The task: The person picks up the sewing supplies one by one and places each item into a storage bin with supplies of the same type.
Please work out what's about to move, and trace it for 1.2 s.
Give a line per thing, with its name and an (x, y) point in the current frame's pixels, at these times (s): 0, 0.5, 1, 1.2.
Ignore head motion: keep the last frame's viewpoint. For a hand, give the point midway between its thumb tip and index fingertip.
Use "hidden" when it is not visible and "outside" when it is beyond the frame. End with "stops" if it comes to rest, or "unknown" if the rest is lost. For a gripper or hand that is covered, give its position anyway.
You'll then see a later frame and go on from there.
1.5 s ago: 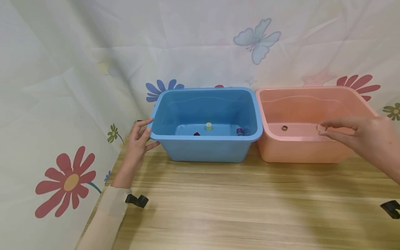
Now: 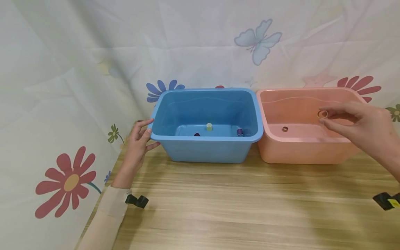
gold ring thimble: (323, 115) (317, 112) (319, 106) (319, 101)
right hand: (315, 119) (311, 115) (313, 109) (313, 104)

